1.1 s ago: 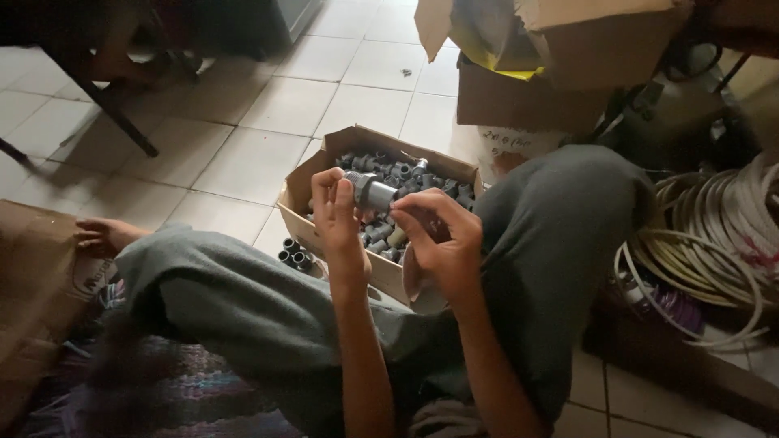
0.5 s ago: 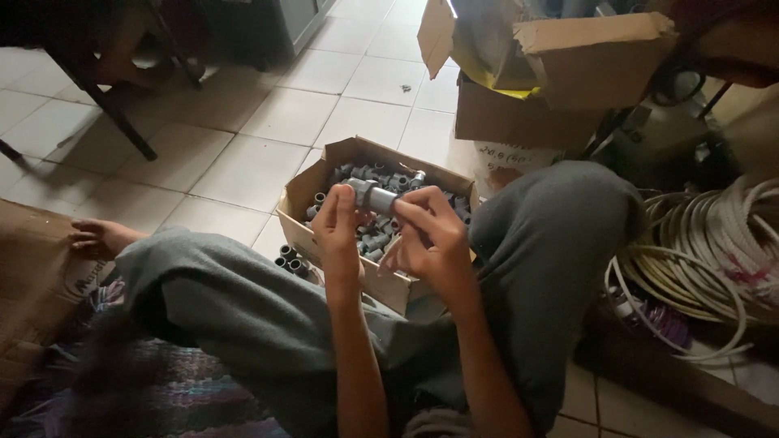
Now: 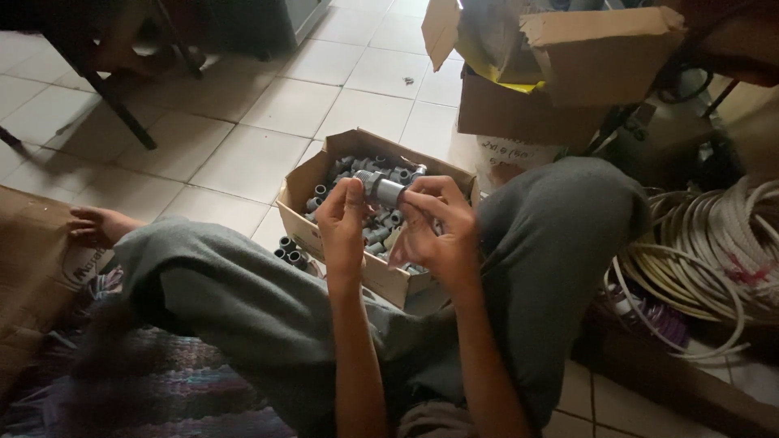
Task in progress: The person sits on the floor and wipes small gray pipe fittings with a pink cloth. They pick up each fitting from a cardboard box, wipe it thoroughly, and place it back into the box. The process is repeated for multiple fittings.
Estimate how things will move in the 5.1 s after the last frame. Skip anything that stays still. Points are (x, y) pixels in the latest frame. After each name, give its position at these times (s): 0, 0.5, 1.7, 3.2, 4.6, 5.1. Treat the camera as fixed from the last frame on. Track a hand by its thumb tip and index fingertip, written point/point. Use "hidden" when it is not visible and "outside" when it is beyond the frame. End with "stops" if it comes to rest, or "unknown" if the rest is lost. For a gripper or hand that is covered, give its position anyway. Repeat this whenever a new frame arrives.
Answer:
gray threaded pipe fitting: (379, 189) (394, 195) (399, 221) (414, 221) (406, 213) (422, 208)
pink cloth: (407, 247) (424, 246) (430, 266) (429, 263) (354, 208) (354, 215)
left hand: (357, 180)/(376, 198) (350, 193)/(387, 206) (371, 210)/(377, 210) (388, 231)/(398, 222) (293, 195)/(295, 202) (344, 234)/(341, 194)
right hand: (402, 204)/(399, 202) (423, 204)/(416, 198) (418, 226)/(421, 209) (424, 221)/(426, 215) (418, 213)/(414, 200) (442, 198)/(422, 197)

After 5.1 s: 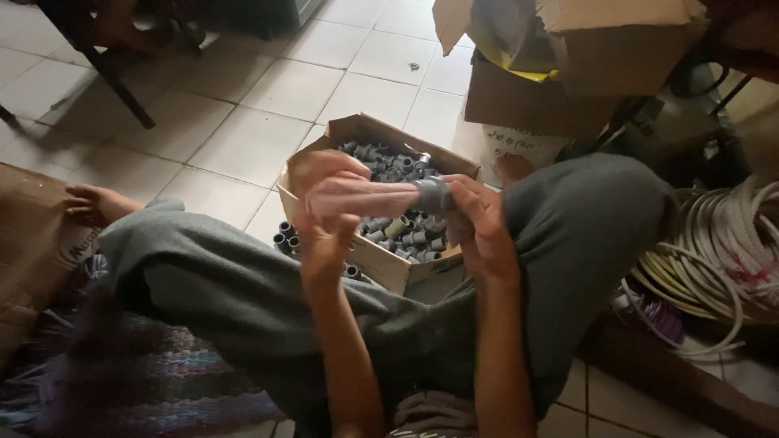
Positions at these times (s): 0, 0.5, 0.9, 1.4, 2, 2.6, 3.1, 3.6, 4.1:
gray threaded pipe fitting: (433, 193) (437, 201) (423, 196) (445, 189) (458, 178) (464, 177) (441, 191) (431, 193) (447, 183)
pink cloth: (365, 198) (376, 225) (361, 223) (268, 231) (417, 228) (403, 178) (400, 177) (399, 193) (401, 192)
left hand: (355, 217)/(351, 176) (409, 213)/(420, 207) (379, 197)/(394, 194) (298, 211)/(294, 184) (419, 226)/(440, 190) (413, 184)/(387, 128) (397, 170)/(400, 153) (401, 188)/(401, 169) (396, 190)/(385, 159)
right hand: (454, 184)/(433, 182) (455, 190)/(428, 201) (447, 188)/(426, 193) (442, 200)/(445, 181) (488, 171)/(472, 154) (483, 175)/(482, 141) (415, 211)/(437, 176) (407, 211)/(430, 153) (425, 191)/(442, 153)

